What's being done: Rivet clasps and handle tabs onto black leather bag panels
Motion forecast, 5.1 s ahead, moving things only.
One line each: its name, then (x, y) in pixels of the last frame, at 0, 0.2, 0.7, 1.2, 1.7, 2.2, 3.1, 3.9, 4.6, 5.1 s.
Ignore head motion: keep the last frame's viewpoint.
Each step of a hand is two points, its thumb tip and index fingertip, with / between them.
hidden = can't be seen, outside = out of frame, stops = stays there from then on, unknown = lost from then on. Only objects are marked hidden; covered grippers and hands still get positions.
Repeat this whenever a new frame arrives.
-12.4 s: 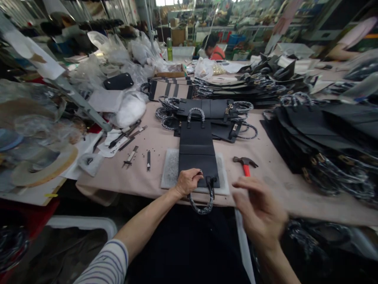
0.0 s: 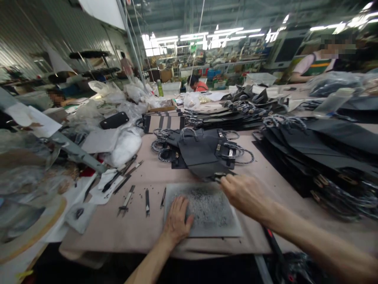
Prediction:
black leather bag panel with handles and clasp: (202, 157) (204, 178) (197, 186) (194, 186) stops
metal punch with crosspiece: (126, 202) (126, 202) (126, 202) (126, 202) (126, 202) (126, 202) (126, 202) (129, 198) (162, 207) (162, 210)
flat steel chisel: (147, 202) (147, 202) (147, 202) (147, 202) (148, 198) (145, 203) (154, 194) (157, 196) stops
left hand: (189, 214)/(189, 201) (182, 208)/(182, 198) (179, 217)/(182, 210) (174, 229)/(177, 222) (152, 204)/(147, 202) (150, 202)/(147, 204) (155, 200)/(155, 196) (136, 194)/(129, 196) (169, 209)/(166, 206) (170, 212)/(170, 209)
right hand: (227, 184)/(226, 187) (219, 234)/(208, 221) (207, 259)/(192, 238) (200, 254)/(190, 238) (195, 252)/(187, 235) (189, 251)/(185, 235) (193, 220)/(194, 206) stops

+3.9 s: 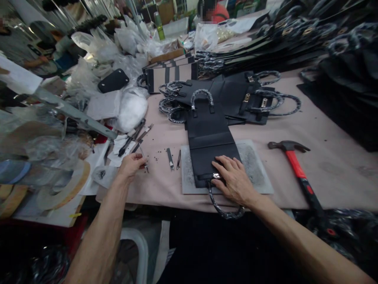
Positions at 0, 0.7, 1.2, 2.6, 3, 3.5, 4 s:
metal punch with crosspiece: (142, 159) (178, 166) (178, 169) (185, 178) (185, 179) (186, 178) (193, 175)
left hand: (149, 156)/(142, 158) (186, 167)/(182, 165) (187, 170)/(186, 168) (195, 178)/(193, 175) (196, 179)/(193, 176) (196, 178)/(195, 174) (202, 175)/(203, 175)

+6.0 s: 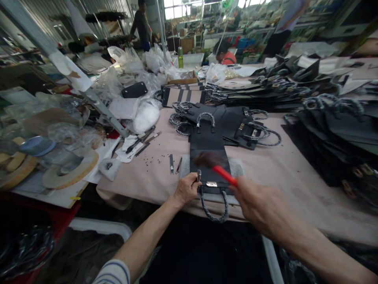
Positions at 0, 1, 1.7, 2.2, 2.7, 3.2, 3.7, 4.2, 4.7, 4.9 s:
red-handled claw hammer: (227, 176) (271, 189) (277, 197) stops
metal punch with crosspiece: (198, 177) (197, 174) (189, 175) (186, 175) (181, 170) (214, 177) (215, 177) (219, 176) stops
left hand: (199, 181)/(201, 181) (200, 181)/(202, 175) (197, 180)/(198, 179) (196, 180)/(197, 179) (194, 174)/(192, 172) (224, 180)/(224, 177) (225, 181)/(226, 178) (229, 181)/(229, 178) stops
right hand: (246, 185)/(249, 192) (266, 189)/(268, 188) (229, 186)/(225, 177) (228, 186)/(224, 177) (232, 187)/(229, 177) (239, 196)/(230, 190) (237, 196)/(228, 189) stops

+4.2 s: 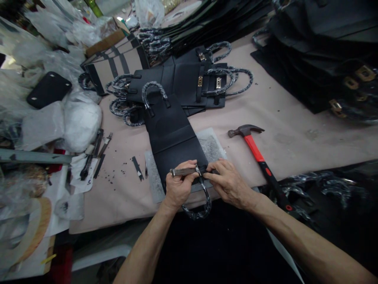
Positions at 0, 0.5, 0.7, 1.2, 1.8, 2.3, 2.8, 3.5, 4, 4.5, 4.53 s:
red-handled claw hammer: (258, 156) (258, 156) (258, 156) (258, 156) (258, 156) (258, 156) (256, 154) hidden hidden (250, 178) (253, 176)
metal punch with crosspiece: (184, 171) (187, 172) (187, 170) (193, 173) (190, 173) (194, 171) (200, 169) stops
left hand: (197, 172)/(197, 167) (198, 171)/(198, 168) (198, 170)/(200, 167) (200, 170)/(203, 169) (200, 171)/(202, 170) (201, 171)/(204, 168) (203, 172)/(206, 170) (201, 173)/(205, 172) stops
right hand: (215, 181)/(201, 177) (215, 181)/(201, 177) (214, 181)/(200, 177) (214, 181)/(201, 176) (214, 181)/(202, 176) (214, 180)/(202, 176) (251, 166)/(252, 155) unknown

